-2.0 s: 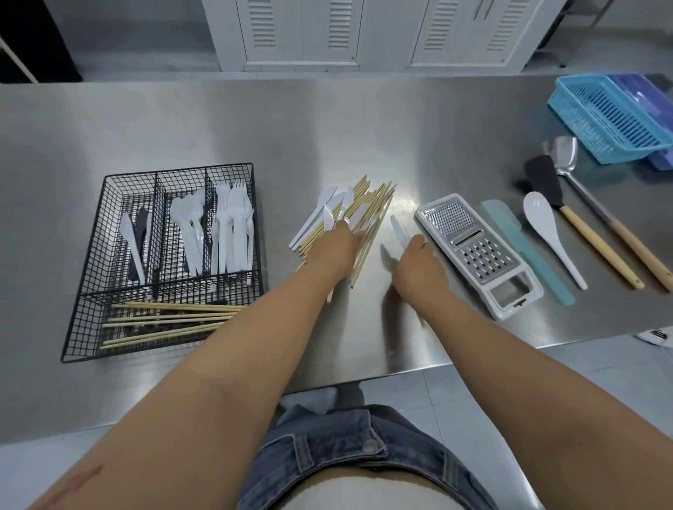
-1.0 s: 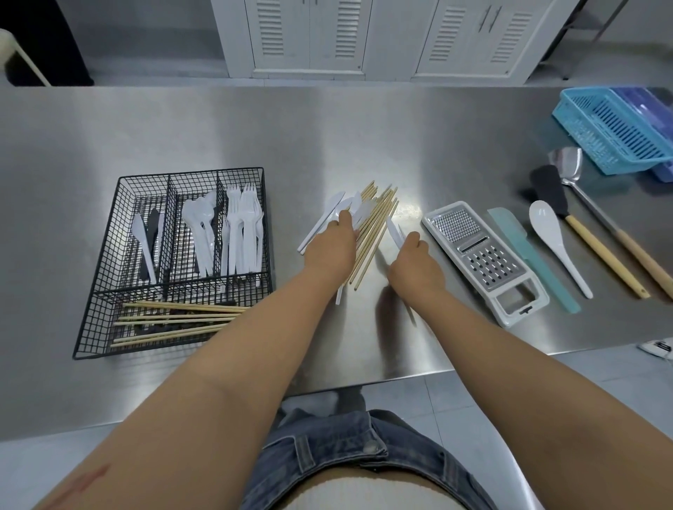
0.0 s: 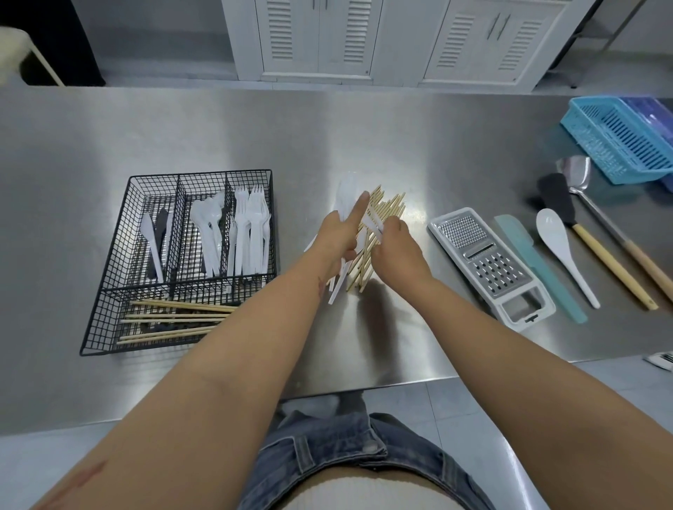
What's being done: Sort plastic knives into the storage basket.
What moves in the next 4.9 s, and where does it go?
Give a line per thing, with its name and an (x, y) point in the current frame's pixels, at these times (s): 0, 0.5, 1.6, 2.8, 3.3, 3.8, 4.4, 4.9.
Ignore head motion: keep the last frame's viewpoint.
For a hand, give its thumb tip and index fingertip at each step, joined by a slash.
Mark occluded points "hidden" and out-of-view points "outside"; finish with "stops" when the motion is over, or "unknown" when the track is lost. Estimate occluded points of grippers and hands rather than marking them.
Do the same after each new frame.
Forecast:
white plastic knives: (347, 208) (335, 205) (318, 203) (342, 247) (295, 230) stops
left hand: (366, 194)/(359, 221) (344, 204)/(347, 217) (313, 166)/(325, 189) (372, 241)/(358, 245) (308, 204)/(310, 221) (307, 206)/(309, 222) stops
right hand: (383, 243)/(384, 235) (358, 244)/(362, 235) (386, 225)/(357, 239) (374, 200)/(358, 202) (338, 243)/(367, 244) (348, 246)/(354, 256) (350, 252)/(356, 260) (354, 248)/(362, 255)

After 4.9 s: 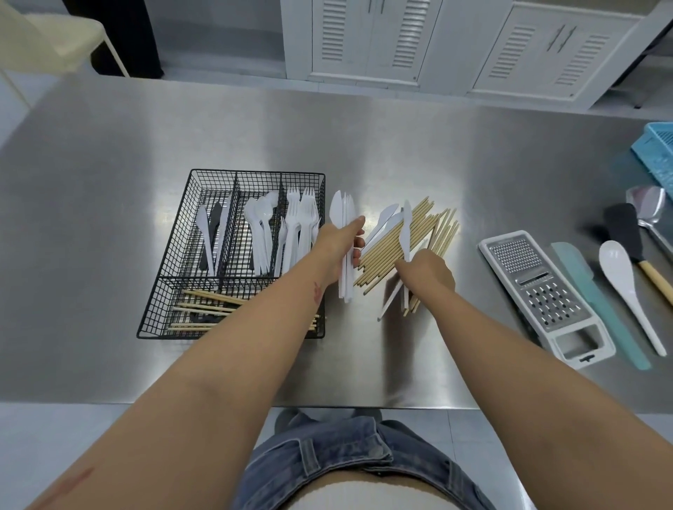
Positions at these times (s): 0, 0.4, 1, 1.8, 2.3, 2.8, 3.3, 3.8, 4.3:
white plastic knives: (345, 240) (357, 233) (360, 233) (321, 225) (317, 227) (318, 228) (318, 227) (320, 229) (326, 221)
left hand: (362, 219)/(362, 234) (383, 207)/(371, 225) (382, 209)/(374, 224) (333, 197)/(331, 208) (333, 203)/(330, 215) (334, 203)/(330, 214) (337, 203)/(334, 214) (339, 204)/(335, 212) (344, 180)/(335, 204)
right hand: (402, 261)/(408, 270) (384, 254)/(394, 258) (402, 234)/(406, 247) (387, 239)/(382, 225) (371, 243)/(376, 238) (384, 244)/(400, 241) (378, 251)/(389, 248) (391, 261)/(392, 249) (361, 231)/(366, 225)

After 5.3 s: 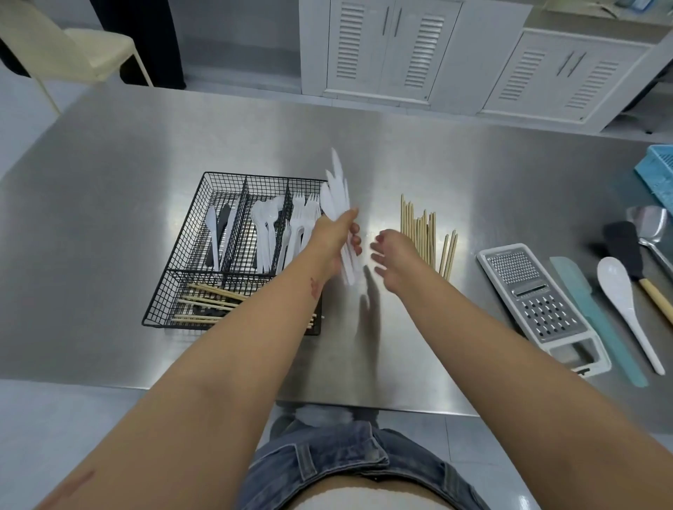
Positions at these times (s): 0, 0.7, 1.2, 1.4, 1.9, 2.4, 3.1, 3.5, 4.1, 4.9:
white plastic knives: (341, 218) (342, 269) (311, 207) (317, 212) (321, 213) (342, 266) (354, 256) (355, 264) (277, 215) (224, 217)
left hand: (359, 215)/(355, 221) (379, 264)/(369, 262) (321, 181)/(320, 192) (329, 189)/(328, 198) (338, 193)/(336, 202) (370, 267)/(363, 273) (377, 228)/(374, 251) (385, 263)/(377, 265) (288, 203)/(290, 207) (191, 237)/(177, 217)
right hand: (381, 240)/(371, 238) (371, 216)/(361, 222) (387, 232)/(372, 240) (366, 228)/(345, 237) (357, 220)/(342, 231) (400, 212)/(391, 207) (392, 224)/(382, 220) (378, 201)/(358, 212) (281, 259)/(297, 250) (228, 243)/(232, 246)

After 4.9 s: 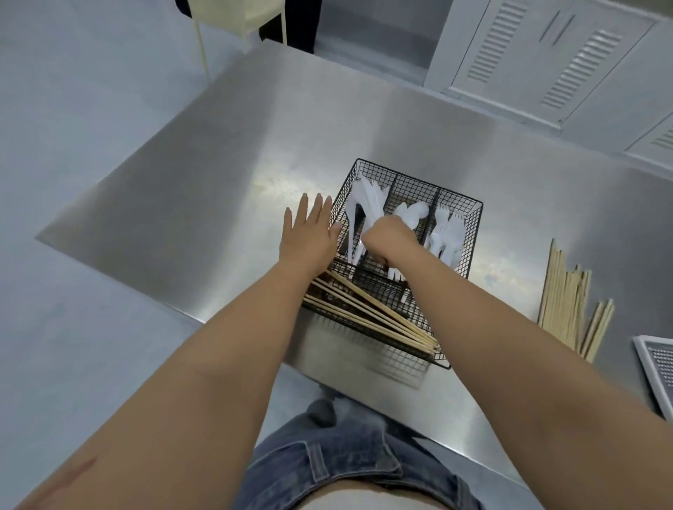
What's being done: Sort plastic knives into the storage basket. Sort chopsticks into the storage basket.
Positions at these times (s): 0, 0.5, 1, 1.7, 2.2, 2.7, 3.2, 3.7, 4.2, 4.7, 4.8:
white plastic knives: (370, 210) (358, 209) (355, 218) stops
wooden chopsticks: (570, 306) (570, 306) (570, 306) (570, 306) (570, 306) (565, 324) (561, 315) (531, 285) (566, 275) (541, 272) (531, 268)
left hand: (336, 221)/(325, 197) (331, 220)/(324, 196) (332, 220)/(324, 197) (446, 246)/(436, 217) (565, 308)/(544, 281) (559, 312)/(535, 284) (525, 310)/(513, 285) (528, 301)/(511, 273) (599, 280)/(577, 292) (539, 247)/(553, 262) (528, 241)/(542, 252)
right hand: (372, 239)/(373, 243) (346, 227)/(360, 243) (349, 238)/(349, 222) (493, 270)/(509, 247) (602, 346)/(615, 344) (573, 330)/(602, 317) (596, 347)/(608, 330) (610, 348)/(610, 334) (588, 324)/(583, 311) (580, 305)/(563, 322) (598, 303)/(563, 327)

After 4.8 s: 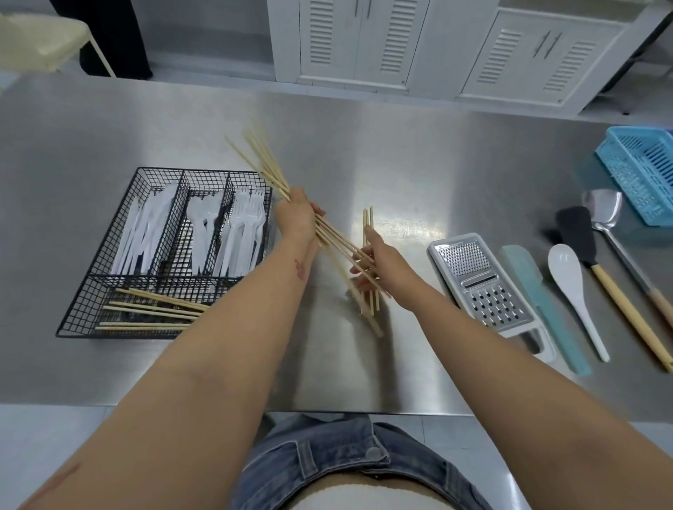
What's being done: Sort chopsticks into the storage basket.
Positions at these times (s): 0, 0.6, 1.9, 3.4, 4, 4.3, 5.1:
wooden chopsticks: (310, 219) (288, 190) (309, 212) (330, 268) (316, 267) (263, 235) (188, 306)
left hand: (300, 196)/(309, 201) (270, 156)/(283, 173) (319, 210)/(324, 224) (350, 279)/(324, 285) (347, 223)/(335, 236) (241, 181)/(247, 203) (150, 289)/(146, 256)
right hand: (364, 229)/(354, 260) (390, 238)/(366, 265) (366, 262)/(410, 257) (377, 186)/(370, 200) (336, 184)/(327, 193) (272, 259)/(289, 255) (191, 312)/(204, 290)

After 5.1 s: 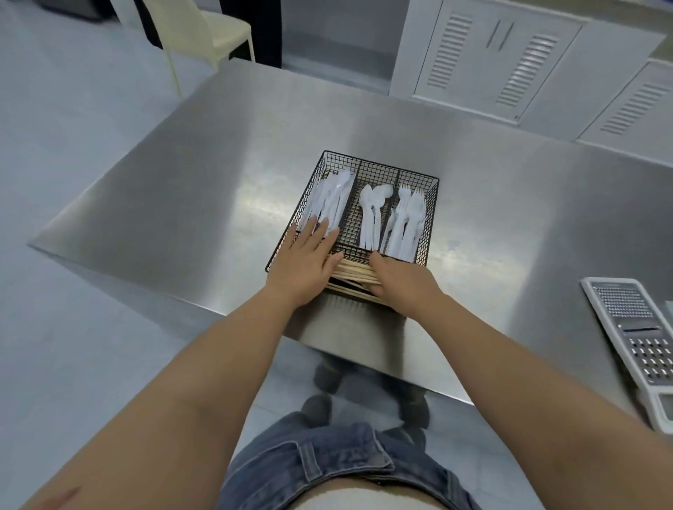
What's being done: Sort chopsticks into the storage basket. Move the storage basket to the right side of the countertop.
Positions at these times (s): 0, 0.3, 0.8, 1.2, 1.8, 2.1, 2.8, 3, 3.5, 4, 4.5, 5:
wooden chopsticks: (352, 276) outside stops
black wire storage basket: (359, 229) (359, 229) (359, 229) (364, 231) (454, 247) (560, 291) outside outside outside outside outside outside
left hand: (338, 252)/(335, 224) (338, 250)/(333, 222) (310, 214)/(294, 195) (293, 217)/(297, 213) (378, 212)/(385, 211) (469, 243)/(477, 242) outside outside outside outside outside outside
right hand: (365, 281)/(376, 265) (372, 263)/(385, 250) (418, 251)/(442, 232) (428, 257)/(426, 248) (530, 291)/(523, 274) (653, 352)/(642, 325) outside outside outside outside outside outside

